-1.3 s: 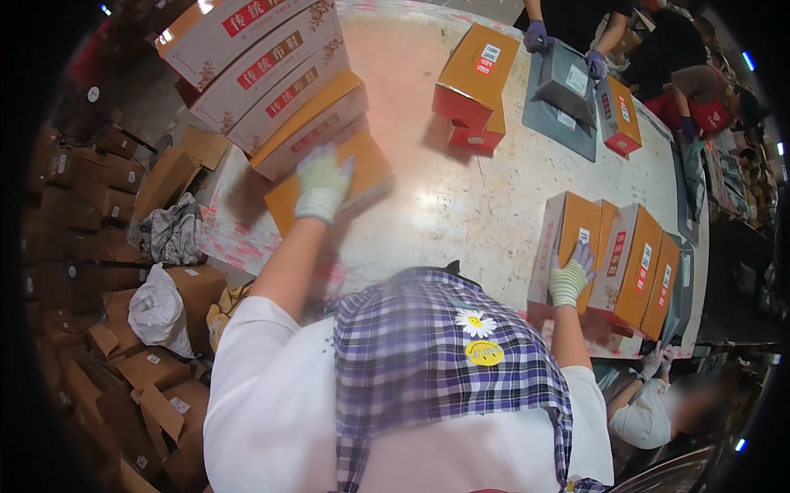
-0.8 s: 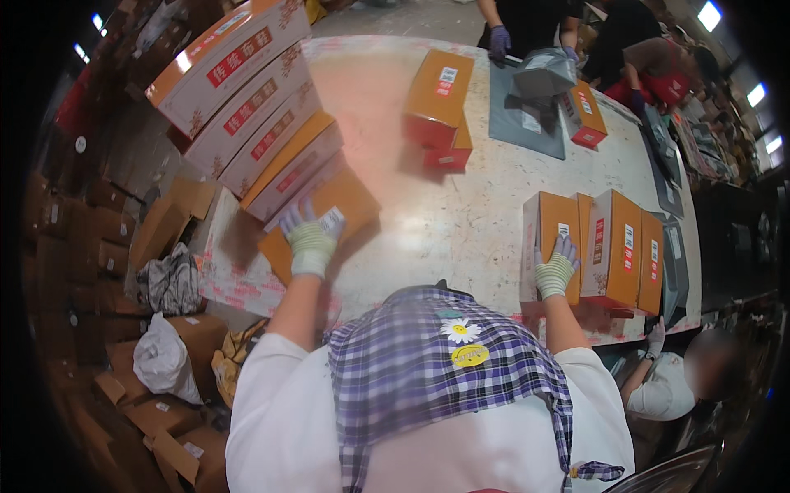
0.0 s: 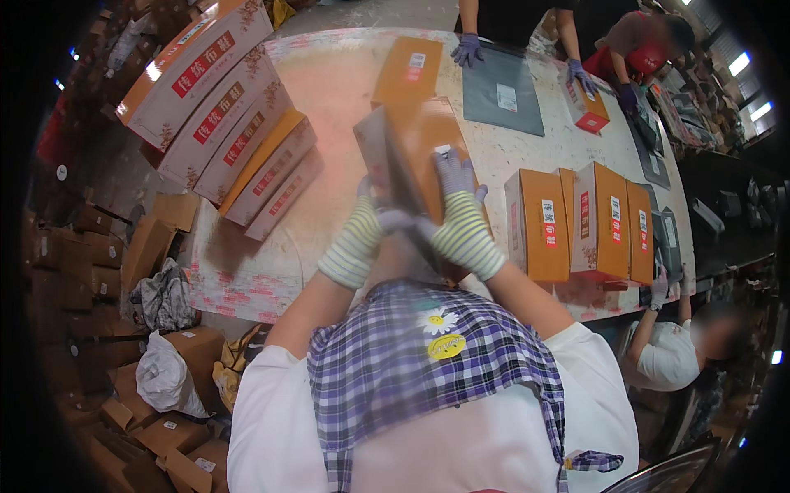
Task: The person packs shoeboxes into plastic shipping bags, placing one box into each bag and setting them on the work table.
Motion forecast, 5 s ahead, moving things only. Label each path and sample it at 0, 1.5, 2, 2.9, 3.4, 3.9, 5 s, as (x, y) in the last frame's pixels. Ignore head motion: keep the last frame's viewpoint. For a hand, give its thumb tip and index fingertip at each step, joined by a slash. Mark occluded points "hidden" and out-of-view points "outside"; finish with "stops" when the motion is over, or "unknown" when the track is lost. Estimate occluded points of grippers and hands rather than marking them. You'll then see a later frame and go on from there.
orange and white shoebox: (420, 173) (545, 202) (518, 197) (550, 184) (563, 211) (569, 220) (569, 220)
orange and white shoebox: (195, 70) (195, 70) (195, 70) (195, 70) (193, 66) (277, 111) (420, 188)
left hand: (404, 213)/(372, 176) (364, 162)/(361, 135) (507, 209)/(498, 207) (509, 226)/(518, 197) (166, 112)/(108, 108) (313, 162)/(237, 118) (398, 231)/(390, 171)
right hand: (419, 220)/(444, 158) (535, 211)/(570, 180) (499, 226)/(533, 183) (514, 217)/(545, 165) (553, 220)/(567, 196) (447, 186)/(436, 161) (436, 216)/(450, 152)

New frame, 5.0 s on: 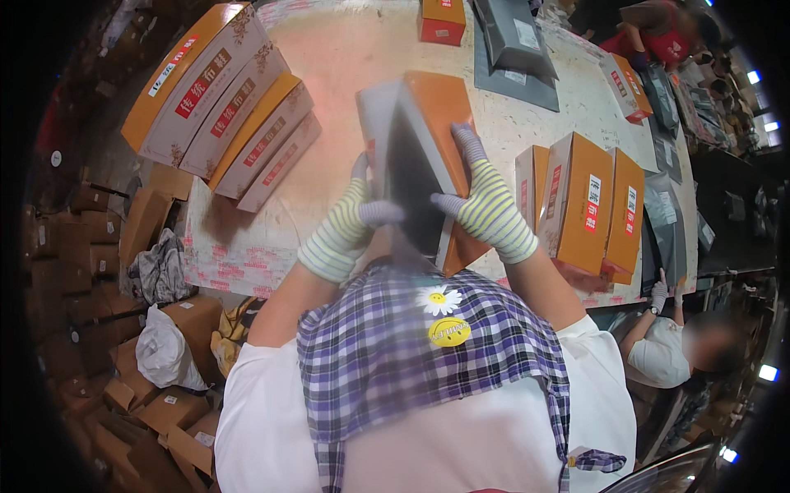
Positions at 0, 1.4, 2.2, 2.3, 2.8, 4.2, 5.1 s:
orange and white shoebox: (422, 166) (511, 179) stops
orange and white shoebox: (191, 84) (202, 66) (407, 172) (426, 165) (429, 165) (532, 189) (542, 187)
orange and white shoebox: (231, 111) (231, 111) (231, 111) (231, 111) (231, 111) (224, 97) (232, 133)
left hand: (396, 214)/(389, 145) (162, 140)/(153, 130) (378, 183)/(373, 155) (398, 195)/(384, 150) (400, 199)/(382, 143) (193, 142)/(210, 142) (179, 192)/(183, 188)
right hand: (439, 197)/(457, 126) (463, 192)/(482, 168) (416, 181)/(449, 129) (406, 202)/(445, 136) (442, 194)/(461, 130) (508, 176)/(528, 146) (503, 171)/(517, 147)

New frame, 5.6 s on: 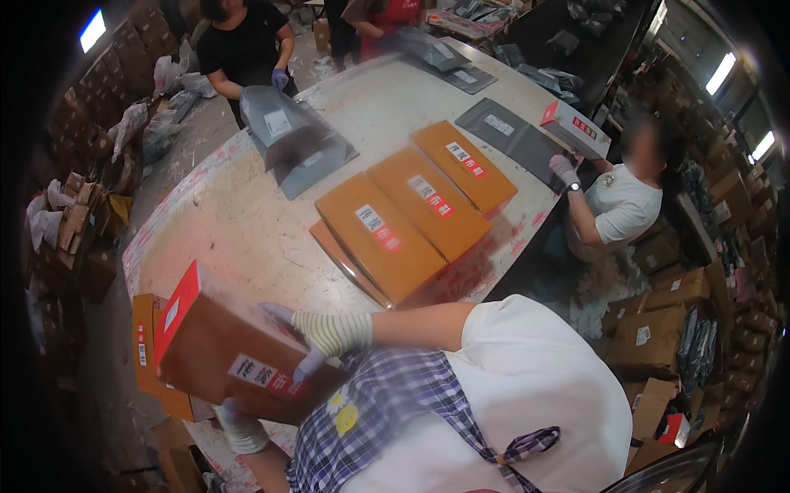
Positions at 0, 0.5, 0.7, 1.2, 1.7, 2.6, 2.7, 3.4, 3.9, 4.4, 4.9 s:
orange and white shoebox: (430, 201) (430, 201) (430, 201) (430, 201) (430, 201) (430, 201) (430, 201) (430, 201) (430, 201) (430, 201) (413, 128)
orange and white shoebox: (241, 351) (277, 304) (287, 312) (301, 281) (333, 276) (225, 180) stops
orange and white shoebox: (182, 368) (182, 368) (182, 368) (182, 368) (179, 369) (230, 349) (232, 328) (302, 294) (343, 272) (214, 151) (214, 151)
left hand: (220, 399)/(216, 368) (273, 353)/(259, 325) (276, 350)/(258, 322) (283, 319)/(268, 302) (190, 403)/(188, 418) (210, 402)/(160, 359) (241, 382)/(210, 352) (276, 342)/(247, 309) (234, 345)/(220, 340) (320, 333)/(327, 323) (289, 316)/(296, 311)
right hand: (300, 380)/(262, 309) (282, 338)/(254, 285) (293, 327)/(263, 283) (284, 314)/(257, 265) (321, 315)/(303, 286) (280, 371)/(245, 291) (271, 343)/(251, 275) (299, 318)/(268, 268) (348, 314)/(338, 293) (483, 231)/(467, 246) (467, 152)/(453, 170)

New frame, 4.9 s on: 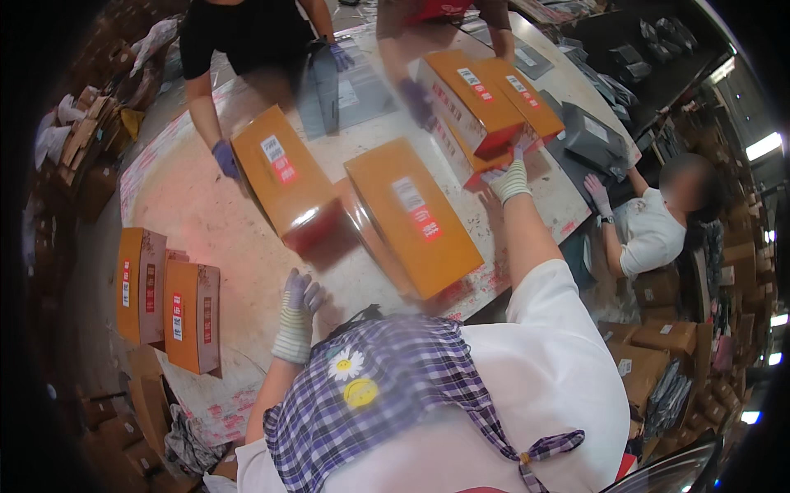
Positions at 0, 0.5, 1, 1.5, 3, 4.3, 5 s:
orange and white shoebox: (469, 99) (454, 15) stops
orange and white shoebox: (364, 234) (356, 224) (495, 151) (516, 143) stops
orange and white shoebox: (413, 218) (406, 213) (528, 132) (536, 123) (536, 123) hidden hidden
orange and white shoebox: (193, 316) (193, 316) (191, 320) (221, 322) (304, 250) (265, 140) (265, 140)
orange and white shoebox: (141, 285) (141, 285) (141, 285) (141, 285) (141, 285) (141, 275) (260, 300)
orange and white shoebox: (467, 150) (458, 44) stops
left hand: (292, 278)/(299, 271) (282, 258)/(278, 254) (168, 341)/(158, 351) (236, 357)/(200, 351) (282, 296)/(258, 248) (142, 310)/(153, 313) (215, 296)/(163, 272)
right hand: (520, 141)/(498, 153) (363, 286)/(351, 260) (502, 189)/(494, 167) (338, 279)/(321, 255) (322, 267)/(301, 216) (307, 240)/(297, 217) (313, 306)/(288, 265)

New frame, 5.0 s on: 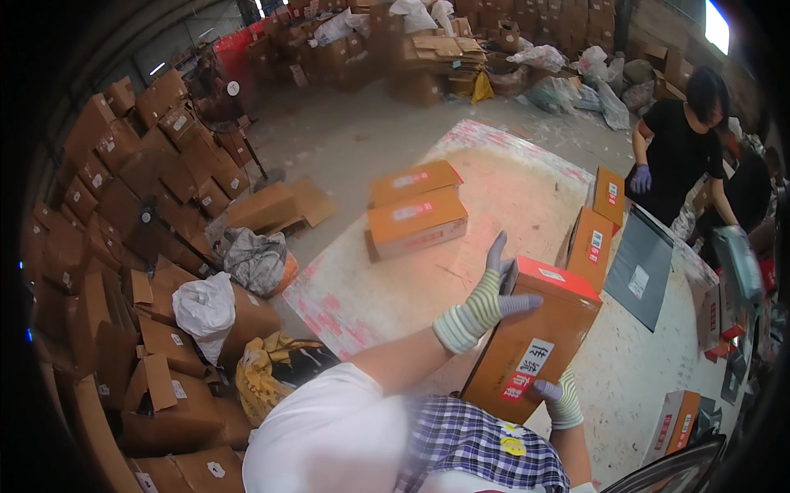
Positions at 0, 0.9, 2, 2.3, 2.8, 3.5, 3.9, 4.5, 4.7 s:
orange and white shoebox: (533, 345) (532, 326) (597, 241) stops
orange and white shoebox: (417, 223) (417, 223) (416, 225) (428, 246) (488, 322) (539, 340) (546, 339) (580, 372) (619, 402)
left hand: (529, 311)/(501, 240) (509, 348)/(519, 304) (401, 214)/(369, 202) (421, 255)/(399, 229) (460, 330)/(497, 296) (516, 359)/(525, 310) (527, 356)/(540, 309) (538, 379)/(554, 366) (496, 270)/(488, 250)
right hand: (537, 384)/(543, 343) (533, 355)/(565, 311) (602, 264)/(625, 266) (557, 318)/(581, 297) (496, 351)/(511, 313) (522, 362)/(566, 323) (548, 364)/(580, 321) (549, 381)/(581, 351) (611, 411)/(636, 392)

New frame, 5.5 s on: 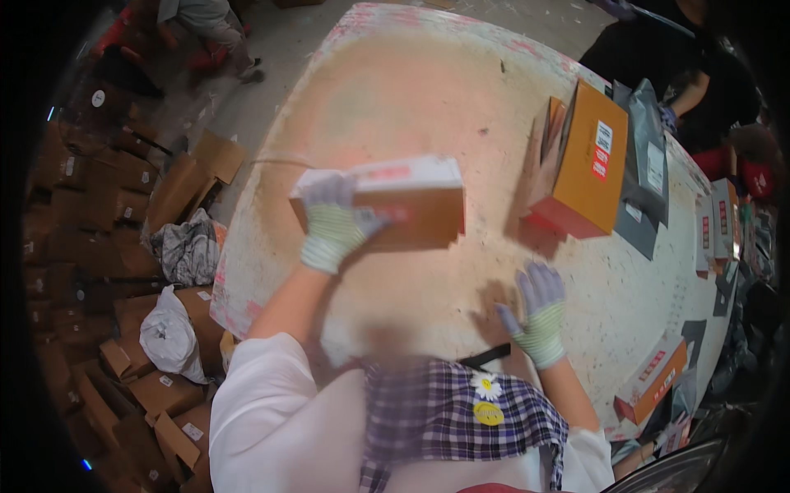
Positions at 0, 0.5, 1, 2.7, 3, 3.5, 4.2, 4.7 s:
orange and white shoebox: (380, 203) (408, 239) (530, 334) (663, 378) (662, 380) (687, 360) stops
left hand: (387, 216)/(354, 174) (407, 321)/(394, 302) (518, 365)/(494, 305) (547, 374)/(537, 371) (501, 363)/(498, 365) (522, 310)/(508, 295) (537, 305)/(521, 285) (541, 305)/(527, 283)
right hand: (505, 307)/(523, 272) (454, 283)/(466, 224) (553, 386)/(573, 350) (660, 416)/(666, 390) (662, 406)/(672, 391) (659, 343)/(662, 321) (589, 241)/(596, 228) (593, 235)/(603, 218)

